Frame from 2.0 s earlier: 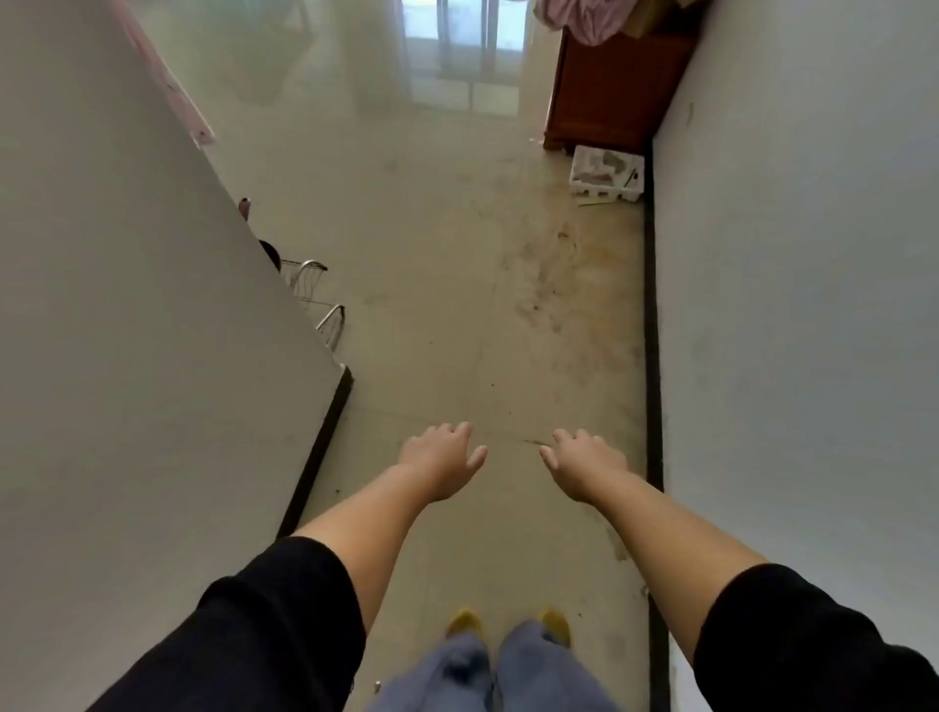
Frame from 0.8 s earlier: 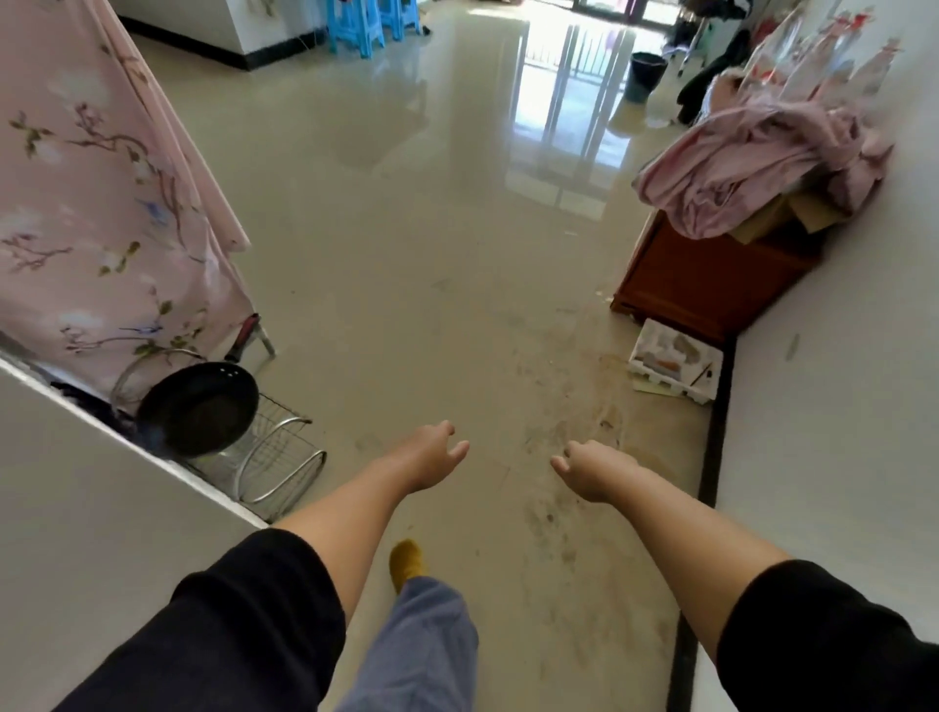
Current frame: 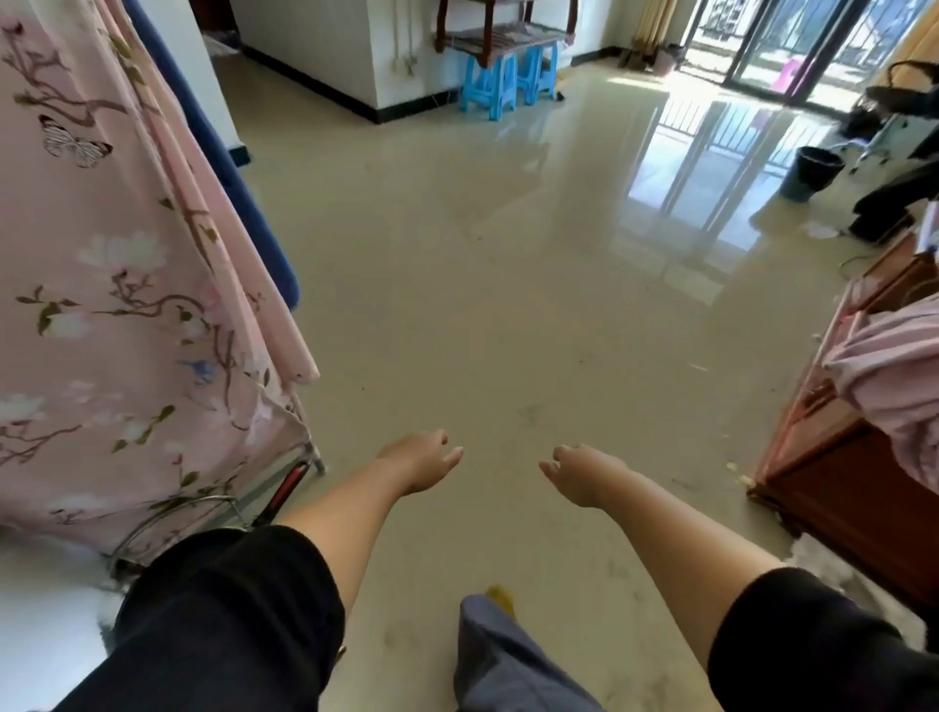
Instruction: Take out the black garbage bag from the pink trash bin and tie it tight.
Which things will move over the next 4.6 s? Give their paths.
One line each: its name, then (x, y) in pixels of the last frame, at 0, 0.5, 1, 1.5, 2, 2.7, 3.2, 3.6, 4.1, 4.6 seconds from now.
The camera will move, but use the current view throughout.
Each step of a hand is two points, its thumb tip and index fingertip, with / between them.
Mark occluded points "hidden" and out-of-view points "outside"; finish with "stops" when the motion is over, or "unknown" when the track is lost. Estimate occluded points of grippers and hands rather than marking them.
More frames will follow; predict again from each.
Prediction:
left hand: (461, 448)/(443, 440) (429, 296)/(414, 306) (372, 201)/(362, 216) (328, 143)/(326, 156) (226, 101)/(225, 116) (184, 68)/(185, 83) (143, 72)/(146, 88) (163, 128)/(171, 137) (162, 155)/(170, 162) (163, 154)/(165, 160)
right hand: (542, 460)/(558, 455) (487, 281)/(492, 286) (416, 193)/(425, 200) (361, 137)/(365, 143) (266, 97)/(274, 105) (217, 61)/(225, 69) (182, 72)/(192, 81) (195, 123)/(205, 132) (194, 145)/(194, 154) (196, 144)/(196, 148)

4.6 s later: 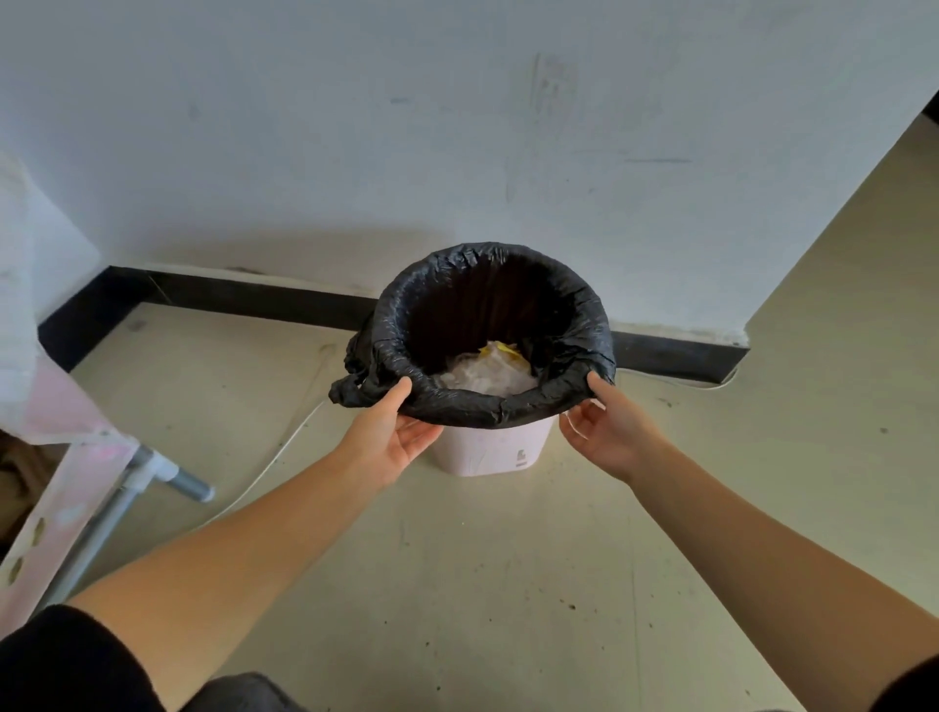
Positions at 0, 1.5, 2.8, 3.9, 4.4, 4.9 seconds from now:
black garbage bag: (484, 336) (486, 349) (501, 368) (511, 346) (506, 354) (529, 351)
left hand: (418, 382)/(425, 386) (424, 343)/(450, 353) (510, 430)/(507, 471) (499, 348)/(521, 343) (466, 284)/(453, 308) (532, 344)/(561, 346)
right hand: (581, 375)/(570, 384) (578, 378)/(561, 354) (581, 441)/(580, 444) (529, 355)/(544, 380) (532, 387)/(528, 396) (509, 360)/(494, 348)

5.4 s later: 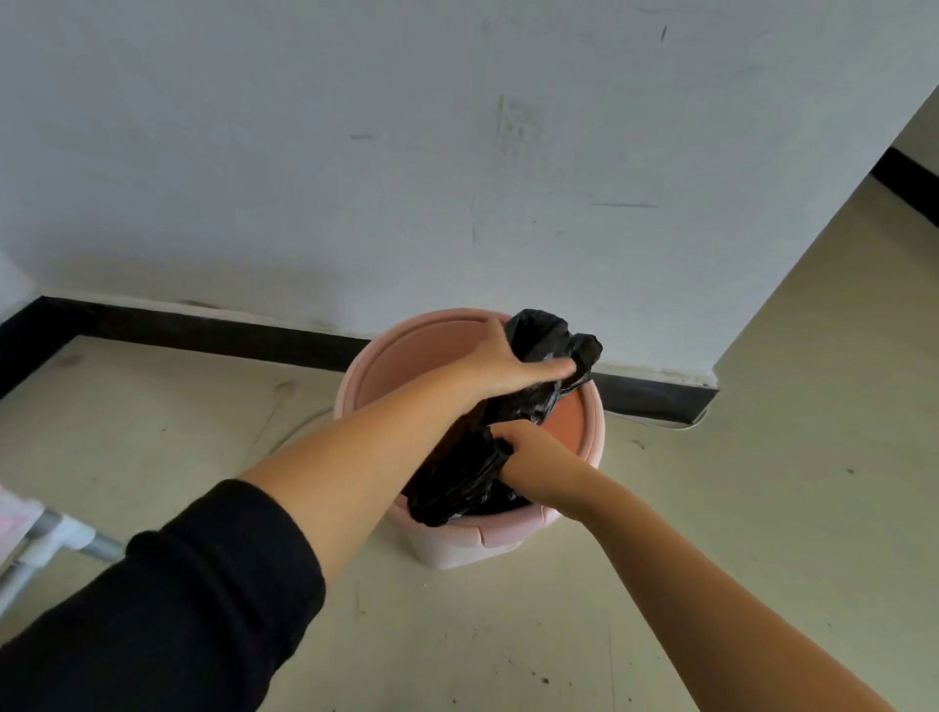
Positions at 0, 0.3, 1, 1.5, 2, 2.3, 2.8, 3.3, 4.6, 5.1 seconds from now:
black garbage bag: (491, 426) (478, 430) (465, 408) (567, 230) (551, 544) (544, 571) (530, 558) (521, 593) (518, 565) (519, 576)
pink trash bin: (468, 440) (468, 440) (475, 452) (375, 389) (368, 375) stops
left hand: (576, 366)/(498, 320) (481, 354)/(491, 360) (371, 435)/(367, 429) (325, 405)/(321, 401) (401, 395)/(394, 421) (517, 455)/(518, 483) (461, 410)/(484, 416) (430, 319)/(407, 343) (546, 465)/(545, 410) (513, 413)/(540, 478)
right hand: (501, 466)/(474, 472) (515, 446)/(498, 388) (514, 354)/(507, 361) (688, 167)/(666, 124) (575, 473)/(553, 440) (518, 512)/(504, 478) (575, 434)/(604, 474) (556, 472)/(598, 487) (541, 383)/(535, 441) (528, 439)/(526, 424)

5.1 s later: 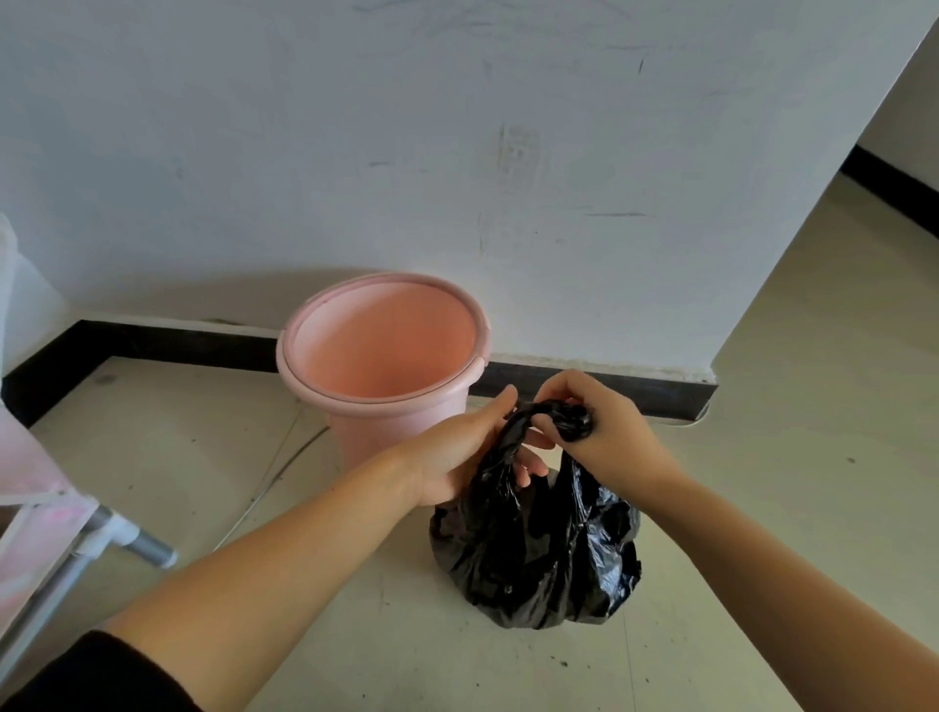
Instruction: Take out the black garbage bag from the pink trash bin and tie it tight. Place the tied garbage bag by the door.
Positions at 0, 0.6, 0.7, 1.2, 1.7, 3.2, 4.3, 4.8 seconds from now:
black garbage bag: (536, 536) (536, 546) (529, 544) (518, 532) (504, 563) (653, 435) hidden hidden
left hand: (524, 393)/(550, 449) (382, 494)/(374, 514) (363, 500)/(355, 521) (433, 458)/(452, 475) (540, 443)/(547, 450) (687, 359)/(635, 394) unknown
right hand: (538, 415)/(536, 402) (673, 500)/(656, 502) (698, 520)/(675, 519) (647, 415)/(637, 425) (545, 415)/(556, 434) (724, 362)/(740, 391) unknown

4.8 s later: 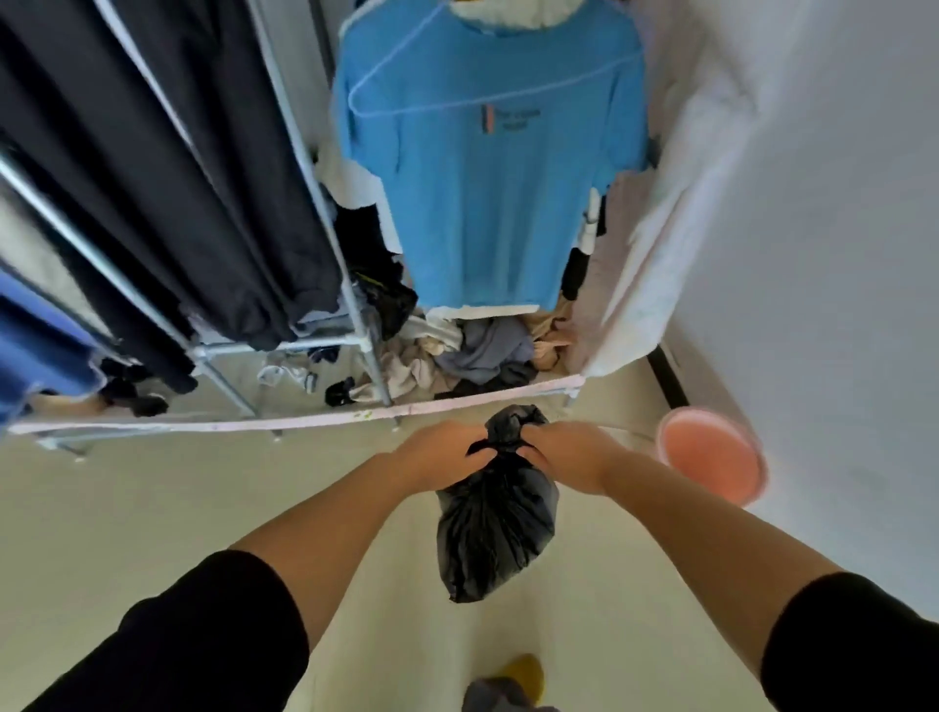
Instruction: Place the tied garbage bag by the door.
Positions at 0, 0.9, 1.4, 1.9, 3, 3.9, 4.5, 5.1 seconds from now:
black garbage bag: (496, 514) outside outside outside outside outside outside outside
left hand: (493, 447)/(472, 458) outside outside outside outside outside outside outside
right hand: (518, 444)/(530, 445) outside outside outside outside outside outside outside

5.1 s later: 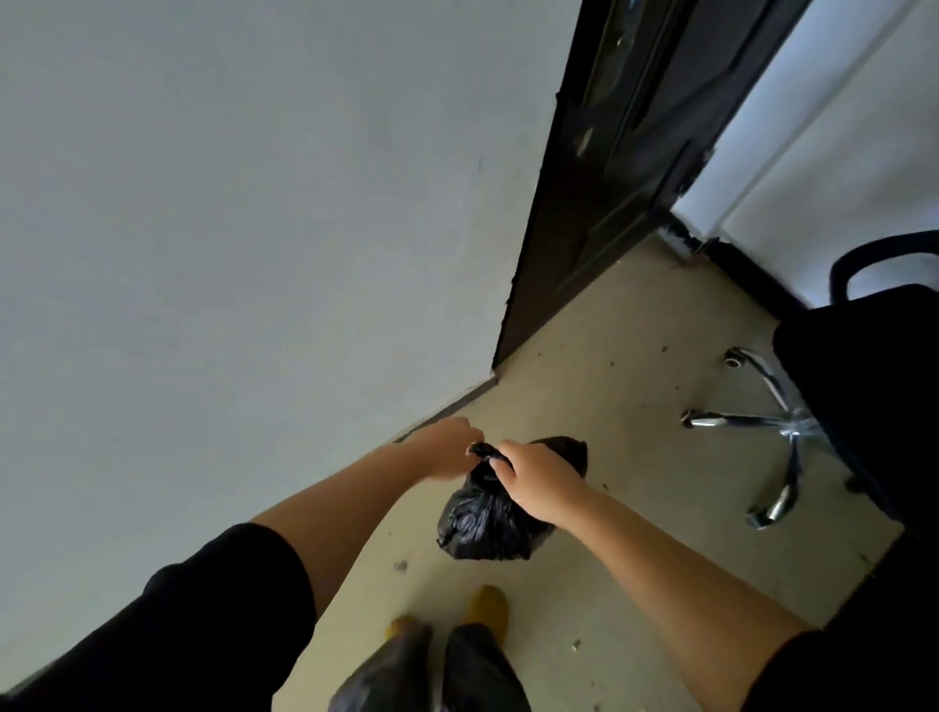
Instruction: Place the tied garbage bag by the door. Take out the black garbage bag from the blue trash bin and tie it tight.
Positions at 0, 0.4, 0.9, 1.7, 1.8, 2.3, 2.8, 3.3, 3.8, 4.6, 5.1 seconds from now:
black garbage bag: (499, 506) (475, 430) (468, 430) (478, 439) (478, 439) (478, 439) hidden hidden hidden hidden hidden
left hand: (476, 448)/(474, 451) (429, 370)/(435, 366) (411, 356)/(405, 366) (419, 353)/(411, 339) (412, 369)/(403, 353) (224, 621)/(214, 593) outside unknown
right hand: (492, 451)/(503, 465) (474, 414)/(484, 424) (473, 431)/(480, 436) (514, 322)/(512, 292) (503, 324)/(498, 295) (324, 490)/(320, 457) outside unknown

